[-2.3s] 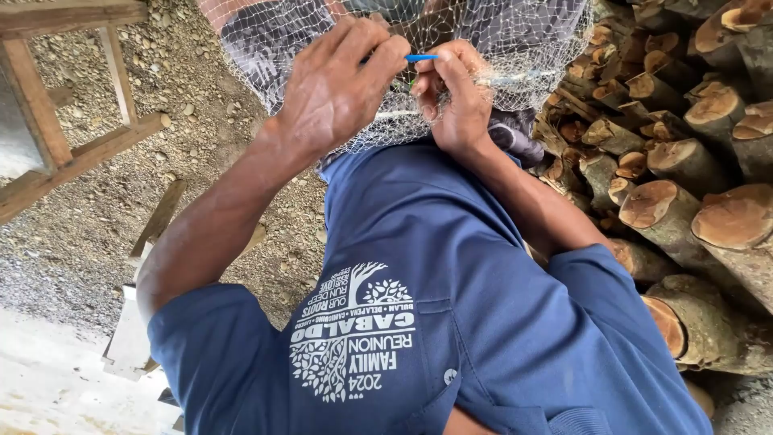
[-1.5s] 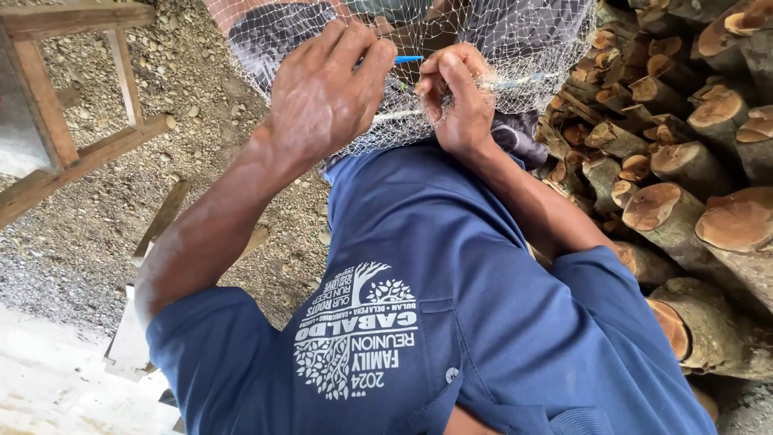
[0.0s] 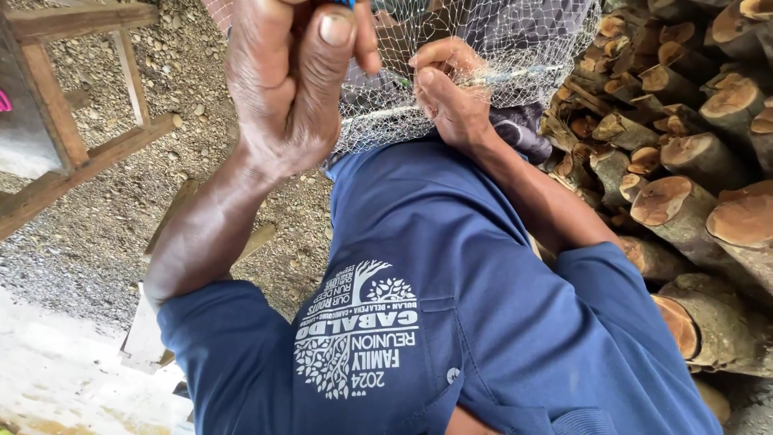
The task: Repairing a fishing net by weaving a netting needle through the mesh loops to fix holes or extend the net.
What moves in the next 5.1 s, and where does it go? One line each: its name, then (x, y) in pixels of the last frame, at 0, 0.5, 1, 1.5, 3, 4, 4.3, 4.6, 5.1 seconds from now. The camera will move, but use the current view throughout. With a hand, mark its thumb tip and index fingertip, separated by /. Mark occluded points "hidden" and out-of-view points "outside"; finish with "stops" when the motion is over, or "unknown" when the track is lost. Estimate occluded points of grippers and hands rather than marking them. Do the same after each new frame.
blue netting needle: (343, 4) (353, 87) (376, 132) (359, 106) (436, 128) (486, 154) (500, 142) (479, 112) (446, 84)
white mesh fishing net: (423, 66) (415, 66) (405, 68) (405, 66) (391, 51) (373, 57) (356, 51) (350, 38) (350, 39)
left hand: (333, 20)/(353, 2) (368, 93)/(371, 66) (388, 140)/(399, 113) (372, 111)/(386, 82) (431, 131)/(425, 115) (484, 144)/(485, 130) (503, 143)/(512, 106) (487, 114)/(488, 82) (463, 86)/(471, 55)
right hand: (424, 72)/(416, 68) (417, 73)/(414, 67) (411, 82)/(412, 78) (445, 56)/(435, 56) (474, 34)/(471, 36) (466, 20)/(459, 27) (469, 16)/(456, 22) (486, 19)/(474, 23) (503, 30)/(495, 34)

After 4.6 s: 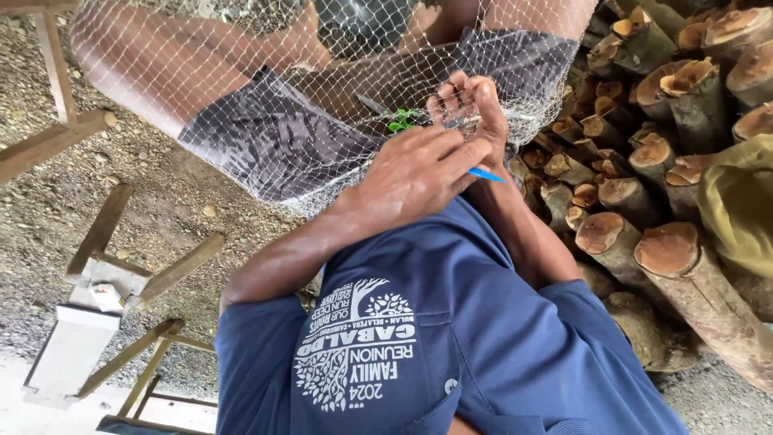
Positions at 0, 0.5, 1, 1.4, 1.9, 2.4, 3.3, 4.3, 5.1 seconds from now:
blue netting needle: (477, 173) (450, 148) (462, 141) (463, 124) (479, 124) (475, 124) (486, 125) (490, 136) (487, 134)
white mesh fishing net: (356, 91) (353, 88) (349, 95) (339, 94) (342, 95) (342, 98) (349, 103) (345, 103) (341, 105)
left hand: (484, 175)/(485, 149) (466, 152)/(474, 126) (473, 150)/(488, 113) (461, 129)/(490, 116) (473, 133)/(506, 119) (469, 133)/(502, 116) (482, 136)/(509, 110) (480, 145)/(503, 132) (477, 143)/(503, 128)
right hand: (481, 88)/(470, 89) (489, 93)/(481, 94) (471, 101)/(460, 97) (473, 86)/(473, 90) (492, 88)/(449, 70) (470, 86)/(464, 95) (471, 73)/(457, 62) (465, 69)/(450, 74) (464, 68)/(452, 73)

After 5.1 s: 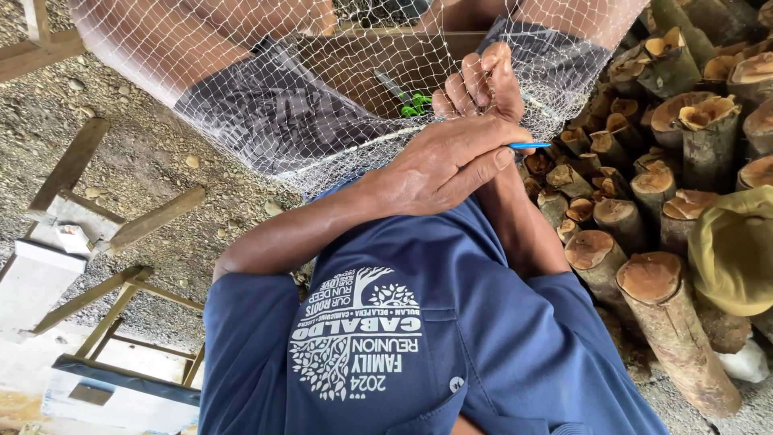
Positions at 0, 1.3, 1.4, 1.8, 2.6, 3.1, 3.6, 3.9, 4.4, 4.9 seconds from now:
blue netting needle: (518, 145) (433, 103) (418, 96) (407, 52) (423, 60) (464, 99) (532, 190) (555, 224) (564, 202) (559, 227)
white mesh fishing net: (365, 82) (407, 82) (405, 84) (420, 101) (428, 109) (411, 101) (388, 108) (385, 110) (383, 104) (377, 111)
left hand: (508, 154)/(534, 140) (426, 116)/(441, 78) (417, 105)/(419, 87) (403, 49)/(424, 35) (415, 50)/(425, 54) (486, 89)/(510, 97) (551, 193)/(558, 211) (573, 223)/(588, 238) (578, 202)/(589, 217) (552, 223)/(584, 236)
right hand: (502, 64)/(488, 68) (469, 70)/(452, 45) (469, 68)/(456, 61) (476, 77)/(467, 73) (501, 92)/(484, 98) (488, 79)/(481, 87) (481, 115)/(464, 67) (464, 94)/(448, 68) (447, 74)/(442, 68) (474, 106)/(466, 103)

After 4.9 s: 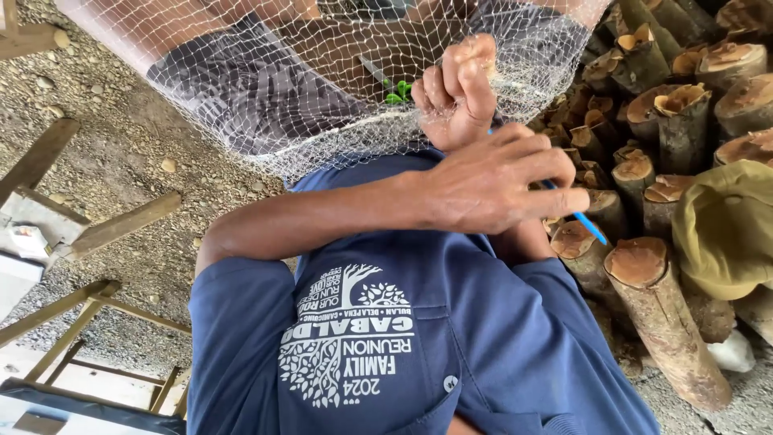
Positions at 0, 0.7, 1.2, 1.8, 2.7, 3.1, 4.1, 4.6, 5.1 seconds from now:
blue netting needle: (556, 193) (510, 216) (406, 73) (396, 72) (466, 175) (497, 210) (520, 220) (492, 215) (397, 181)
white mesh fishing net: (372, 70) (382, 80) (395, 74) (396, 71) (378, 81) (371, 82) (370, 84) (375, 85) (370, 93)
left hand: (549, 191)/(582, 200) (503, 213)/(531, 214) (377, 75)/(404, 63) (406, 63)/(431, 68) (486, 193)/(496, 199) (504, 203)/(527, 211) (509, 212)/(520, 213) (481, 209)/(500, 202) (394, 189)/(413, 177)
right hand: (470, 64)/(463, 61) (451, 89)/(443, 81) (464, 75)/(450, 74) (470, 74)/(452, 71) (444, 89)/(438, 79) (441, 84)/(441, 71) (427, 86)/(438, 63) (448, 74)/(453, 73) (419, 116)/(429, 109)

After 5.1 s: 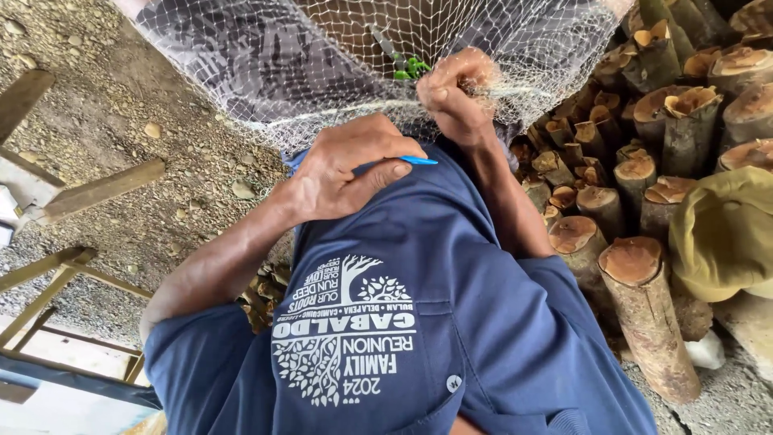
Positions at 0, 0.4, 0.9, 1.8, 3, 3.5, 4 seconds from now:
blue netting needle: (408, 160) (374, 131) (416, 164) (418, 33) (455, 81) (432, 206) (450, 230)
white mesh fishing net: (380, 63) (379, 61) (376, 55) (437, 60) (407, 43) (401, 61) (388, 63)
left hand: (405, 168)/(425, 157) (379, 136)/(390, 129) (412, 171)/(424, 168) (426, 22)/(453, 34) (482, 103)/(492, 84) (447, 197)/(462, 206) (442, 233)/(467, 232)
right hand: (431, 93)/(443, 86) (418, 70)/(418, 66) (431, 64)/(431, 60) (455, 81)/(454, 78) (448, 91)/(442, 78) (437, 92)/(435, 89) (433, 95)/(425, 85)

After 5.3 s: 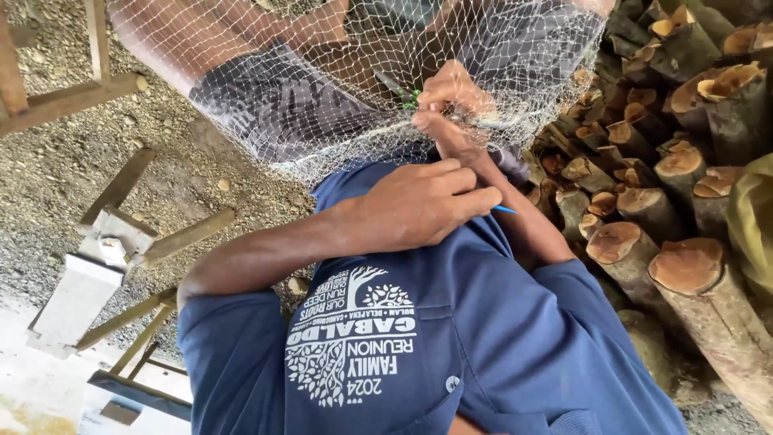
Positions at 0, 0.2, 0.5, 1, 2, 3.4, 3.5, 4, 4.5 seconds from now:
blue netting needle: (496, 208) (415, 108) (354, 41) (417, 63) (475, 171) (443, 166) (444, 166) (403, 92) (446, 172)
white mesh fishing net: (386, 75) (389, 59) (404, 66) (393, 56) (378, 79) (377, 96) (379, 97) (398, 89) (387, 93)
left hand: (476, 205)/(486, 199) (449, 111)/(449, 126) (380, 39)/(384, 39) (456, 100)/(464, 67) (500, 183)/(515, 185) (469, 157)/(490, 159) (468, 156)/(492, 159) (405, 96)/(411, 82) (472, 187)/(487, 181)
right hand: (414, 111)/(425, 100) (427, 96)/(418, 98) (430, 100)/(422, 103) (419, 106)/(427, 105) (462, 95)/(427, 95) (427, 85)/(428, 54) (434, 65)/(433, 55) (435, 76)/(437, 69) (431, 83)/(433, 70)

